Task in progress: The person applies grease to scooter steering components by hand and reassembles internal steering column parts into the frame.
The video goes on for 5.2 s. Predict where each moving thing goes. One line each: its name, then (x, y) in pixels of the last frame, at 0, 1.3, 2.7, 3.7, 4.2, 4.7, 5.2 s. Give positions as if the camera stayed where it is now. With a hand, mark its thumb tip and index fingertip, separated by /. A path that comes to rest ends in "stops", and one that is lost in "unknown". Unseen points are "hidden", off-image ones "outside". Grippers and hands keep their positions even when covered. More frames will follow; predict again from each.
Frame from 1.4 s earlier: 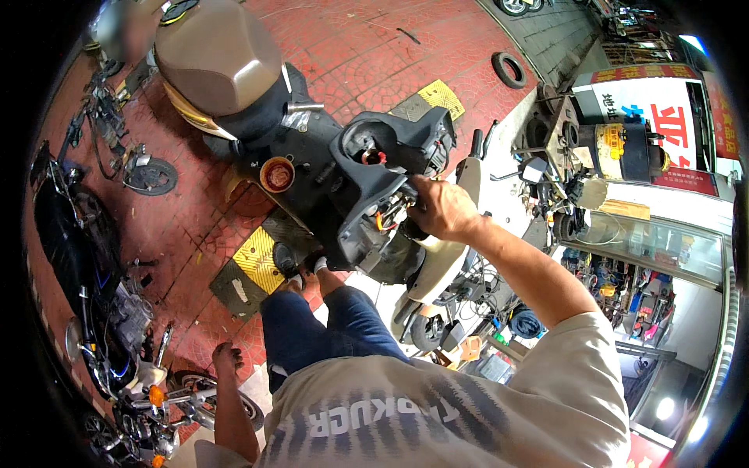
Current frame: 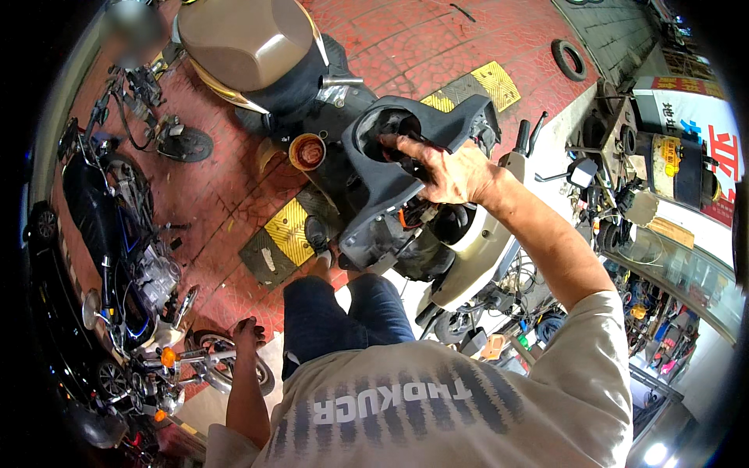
left hand: (252, 317)/(254, 320) (257, 316)/(259, 318) (256, 312)/(257, 316) (255, 310)/(257, 312) (256, 310)/(257, 312) (241, 280)/(242, 284) (235, 210)/(236, 217)
right hand: (420, 180)/(386, 138) (419, 184)/(394, 150) (420, 189)/(415, 164) (417, 178)/(406, 147) (422, 178)/(405, 150) (480, 292)/(479, 264) (437, 428)/(450, 411)

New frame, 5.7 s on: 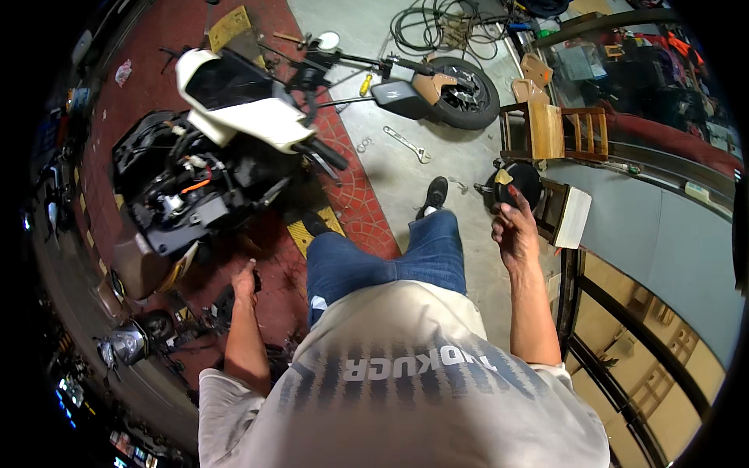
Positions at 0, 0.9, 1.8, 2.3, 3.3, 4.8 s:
metal steering nut and washer: (364, 145) (392, 139) (470, 184) (290, 292) (156, 330) (194, 309)
left hand: (252, 260)/(254, 267) (358, 155)/(340, 149) (433, 181)/(443, 182) (282, 235)/(304, 223) (219, 285)/(230, 274) (231, 289)/(234, 284)
right hand: (505, 206)/(511, 189) (469, 135)/(475, 124) (499, 168)/(500, 143) (368, 256)/(330, 199) (116, 203)/(86, 228) (139, 195)/(131, 223)

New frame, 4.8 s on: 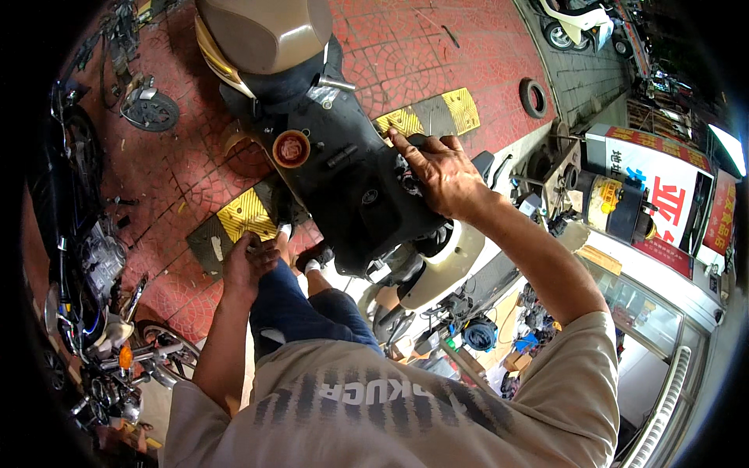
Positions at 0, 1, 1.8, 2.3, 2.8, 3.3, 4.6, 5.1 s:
metal steering nut and washer: (253, 243) hidden hidden hidden hidden hidden (271, 212) (254, 222)
left hand: (246, 233)/(257, 242) (239, 226)/(245, 237) (238, 231)/(247, 239) (238, 233)/(247, 240) (238, 232)/(247, 239) (239, 233)/(247, 240) (254, 206)/(279, 208) (248, 214)/(261, 217)
right hand: (427, 172)/(395, 132) (426, 235)/(417, 195) (428, 236)/(416, 189) (430, 232)/(414, 189) (429, 220)/(417, 180) (437, 232)/(420, 186) (429, 229)/(424, 195) (436, 225)/(440, 191)

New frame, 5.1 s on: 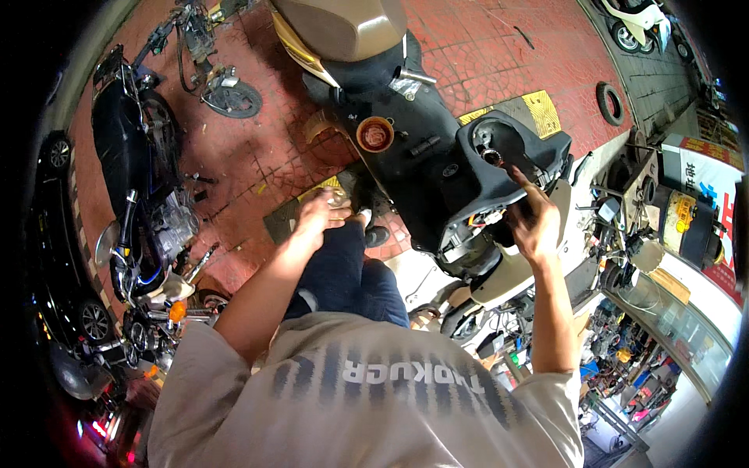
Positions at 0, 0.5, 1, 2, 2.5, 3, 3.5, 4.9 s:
plastic grease tub: (374, 135) (374, 135) (374, 135) (380, 130) (453, 102) (492, 231) (446, 182) (385, 193)
left hand: (326, 188)/(339, 194) (419, 120)/(411, 123) (359, 119)/(374, 102) (376, 131)/(389, 98) (389, 137)/(471, 1) (414, 293)/(515, 93) (437, 108)/(462, 140) (406, 140)/(429, 161)
right hand: (513, 206)/(517, 170) (505, 346)/(528, 342) (382, 372)/(405, 377) (372, 361)/(397, 374) (491, 369)/(530, 370) (556, 342)/(576, 284) (505, 291)/(544, 262) (364, 244)/(373, 221)

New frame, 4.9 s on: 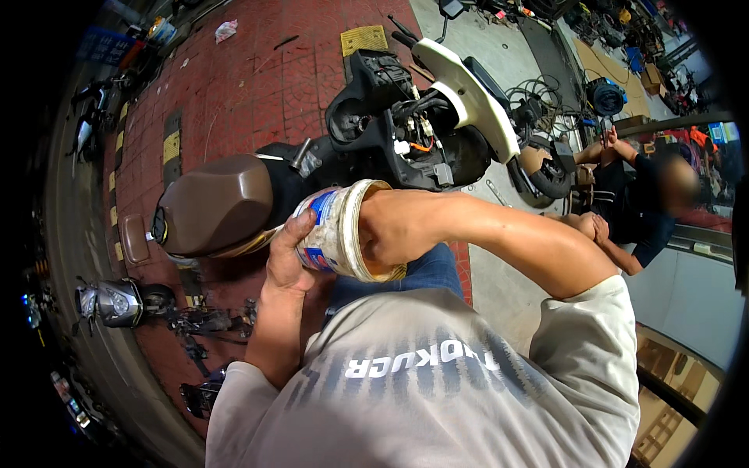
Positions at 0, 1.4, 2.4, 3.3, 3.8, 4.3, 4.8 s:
plastic grease tub: (345, 232) (368, 241) (356, 240) (355, 242) stops
left hand: (306, 213)/(336, 191) (327, 258)/(347, 238) (319, 255)/(338, 237) (316, 258)/(336, 240) stops
right hand: (371, 259)/(367, 244) (404, 124)/(374, 116) (395, 136)/(369, 123) (397, 133)/(374, 117) (408, 113)/(366, 117) (408, 123)/(362, 131) (407, 117)/(365, 118)

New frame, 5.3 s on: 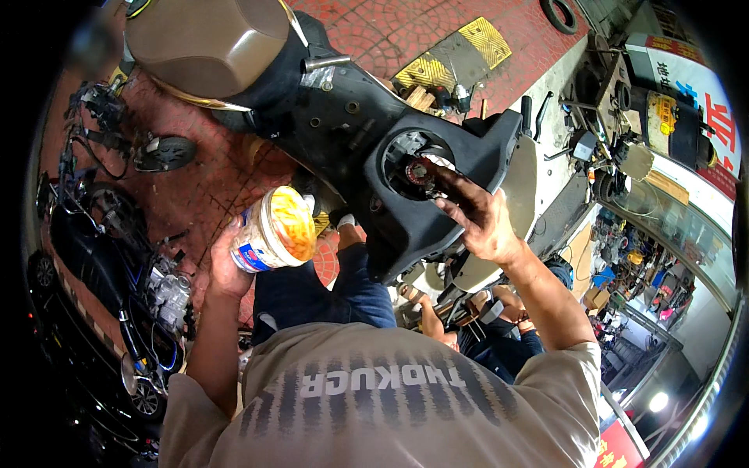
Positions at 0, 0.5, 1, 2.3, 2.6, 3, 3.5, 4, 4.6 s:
right hand: (439, 205)/(436, 170) (447, 199)/(443, 170) (434, 197)/(436, 175) (426, 217)/(414, 174) (424, 230)/(429, 168) (417, 226)/(423, 169) (417, 224)/(424, 166) (416, 233)/(404, 185) (417, 216)/(425, 166)

